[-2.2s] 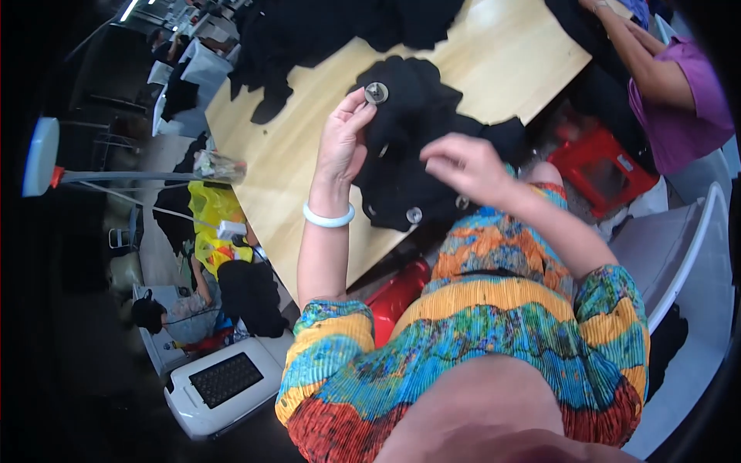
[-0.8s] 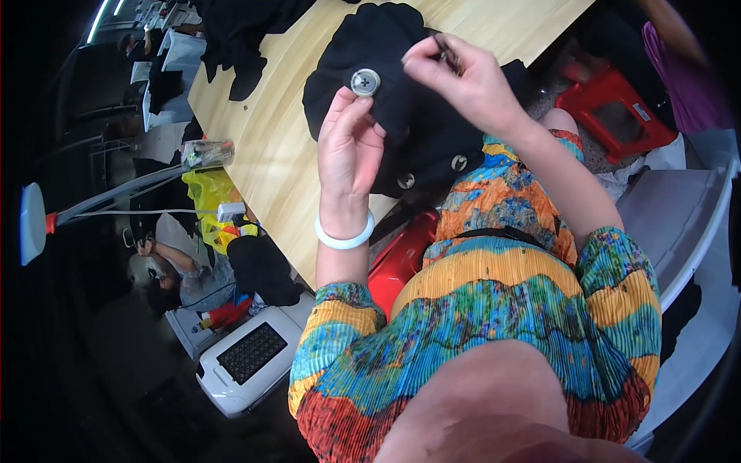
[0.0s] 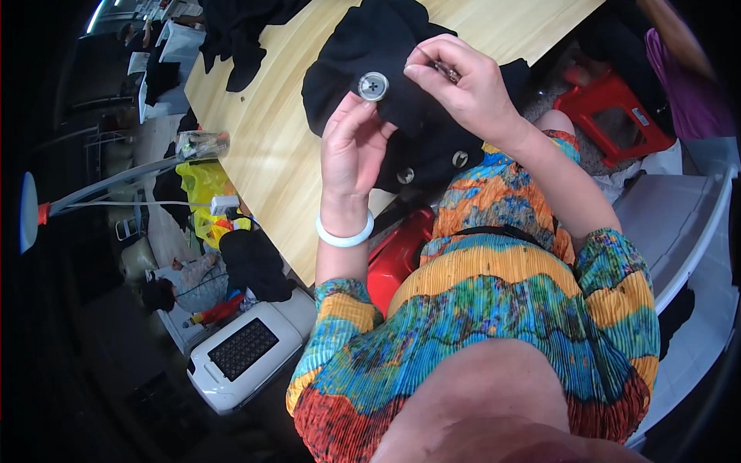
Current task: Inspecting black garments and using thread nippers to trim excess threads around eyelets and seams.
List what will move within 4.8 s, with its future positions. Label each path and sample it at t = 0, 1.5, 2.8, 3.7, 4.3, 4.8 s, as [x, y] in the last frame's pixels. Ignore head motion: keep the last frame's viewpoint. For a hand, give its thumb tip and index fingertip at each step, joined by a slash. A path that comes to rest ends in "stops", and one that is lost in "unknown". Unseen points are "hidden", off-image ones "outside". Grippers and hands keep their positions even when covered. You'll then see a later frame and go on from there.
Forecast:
black garment with buttons: [403, 102] [396, 79] [389, 77] [392, 78] [394, 77] [397, 81]
metal thread nippers: [446, 71] [431, 45] [423, 99] [425, 119] [438, 111] [429, 119]
left hand: [369, 98]/[376, 81] [409, 106]/[385, 86] [413, 110]/[398, 86] [415, 109]/[412, 100] [407, 104]/[406, 102] [396, 98]/[398, 98]
right hand: [415, 73]/[421, 66] [407, 72]/[410, 79] [414, 102]/[405, 84] [422, 113]/[418, 95] [425, 117]/[427, 93] [445, 124]/[428, 134]

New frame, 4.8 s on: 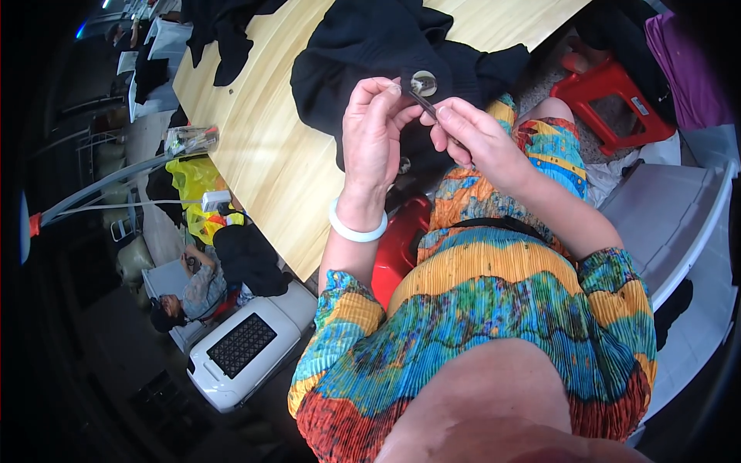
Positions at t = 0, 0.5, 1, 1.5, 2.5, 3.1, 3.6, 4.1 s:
black garment with buttons: [391, 67] [394, 65] [394, 64] [396, 89] [385, 81] [382, 98] [373, 102] [372, 76]
metal thread nippers: [426, 106] [424, 100] [418, 92] [511, 51] [437, 52] [367, 39] [380, 33] [385, 88]
left hand: [390, 85]/[392, 84] [398, 91]/[401, 86] [400, 90]/[401, 87] [286, 112]/[282, 108] [314, 65]/[356, 46] [291, 105]/[338, 85] [337, 126]/[339, 102] [336, 117]/[343, 101]
right hand: [443, 112]/[425, 123] [443, 105]/[428, 119] [434, 96]/[424, 111] [500, 60]/[496, 51] [415, 73]/[410, 41] [346, 73]/[348, 48] [363, 60]/[361, 44] [369, 114]/[363, 76]

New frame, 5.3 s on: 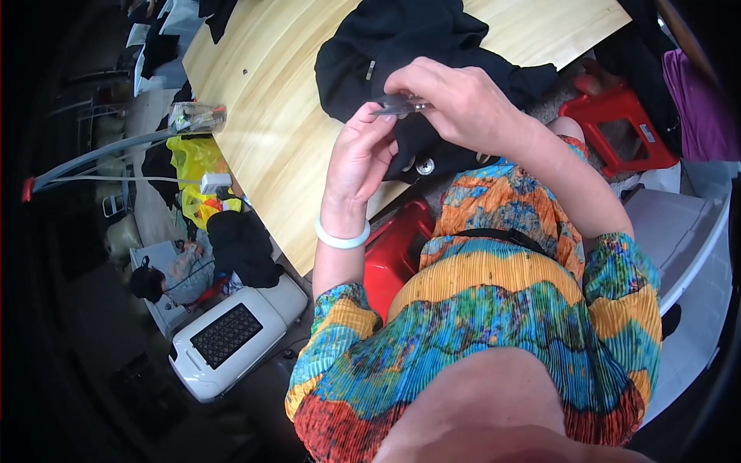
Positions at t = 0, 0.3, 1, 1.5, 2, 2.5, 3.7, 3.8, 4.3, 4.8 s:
black garment with buttons: [415, 60] [419, 82] [425, 76] [420, 76] [422, 87] [418, 80] [413, 93] [418, 86] [417, 64] [411, 90]
metal thread nippers: [403, 105] [467, 41] [435, 124] [434, 122] [462, 58] [429, 83] [517, 96] [504, 95] [445, 86] [463, 61]
left hand: [389, 113]/[394, 101] [386, 117]/[383, 100] [383, 118]/[376, 91] [389, 122]/[385, 97] [379, 115]/[383, 83] [385, 108]/[393, 92] [321, 106]/[342, 87] [332, 93]/[354, 72] [379, 81]/[400, 73] [339, 89]/[370, 71]
right hand: [422, 96]/[402, 85] [453, 59]/[452, 32] [435, 138]/[432, 125] [427, 137]/[430, 121] [452, 83]/[455, 59] [424, 87]/[421, 63] [507, 104]/[506, 90] [491, 103]/[493, 87] [426, 98]/[430, 80] [430, 73]/[429, 60]

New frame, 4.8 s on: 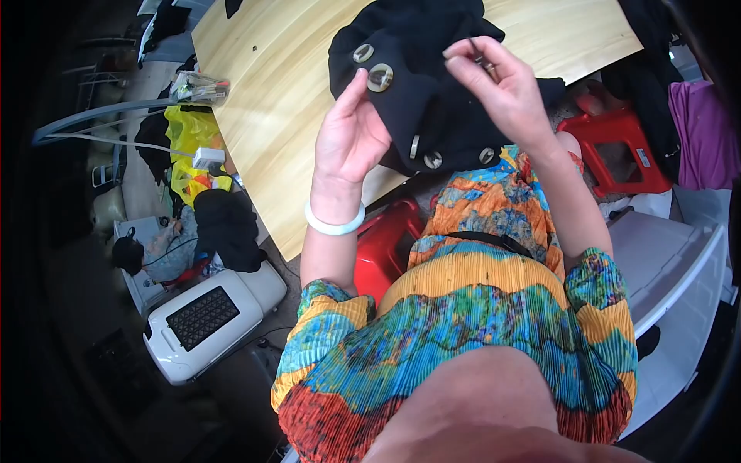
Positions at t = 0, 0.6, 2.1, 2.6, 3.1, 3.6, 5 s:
black garment with buttons: [426, 83] [424, 85] [433, 79] [436, 87] [432, 77] [432, 91] [441, 84]
metal thread nippers: [484, 61] [428, 48] [467, 57] [441, 43] [419, 82] [432, 73] [493, 71]
left hand: [357, 71]/[391, 57] [411, 130]/[400, 116] [408, 86]/[402, 65] [420, 78]/[420, 70] [382, 66]/[385, 65] [318, 86]/[308, 81] [396, 104]/[402, 93]
right hand: [451, 67]/[450, 55] [401, 64]/[400, 38] [445, 73]/[442, 54] [421, 64]/[417, 44] [428, 92]/[434, 72] [431, 81]/[435, 73] [489, 88]/[496, 64]

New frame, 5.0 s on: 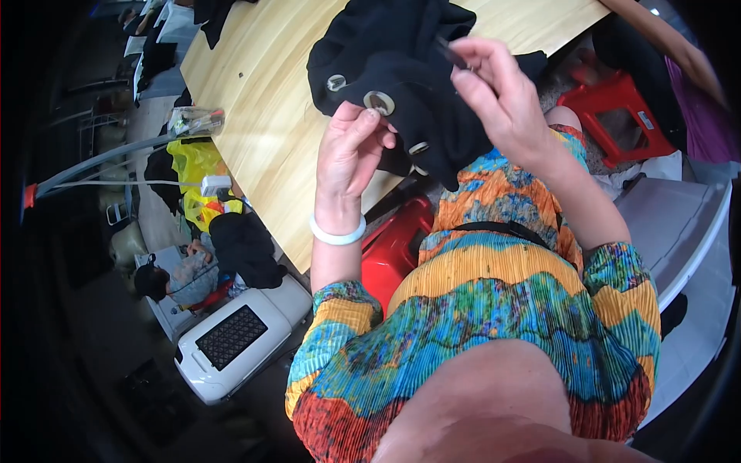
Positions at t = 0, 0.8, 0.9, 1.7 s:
black garment with buttons: [415, 81] [415, 70] stops
metal thread nippers: [456, 58] [432, 119] [431, 119] [426, 115]
left hand: [371, 110]/[375, 98] [385, 128]/[381, 104] stops
right hand: [455, 77]/[459, 50] [433, 130]/[432, 116] [433, 131]/[430, 117] [426, 128]/[428, 113]

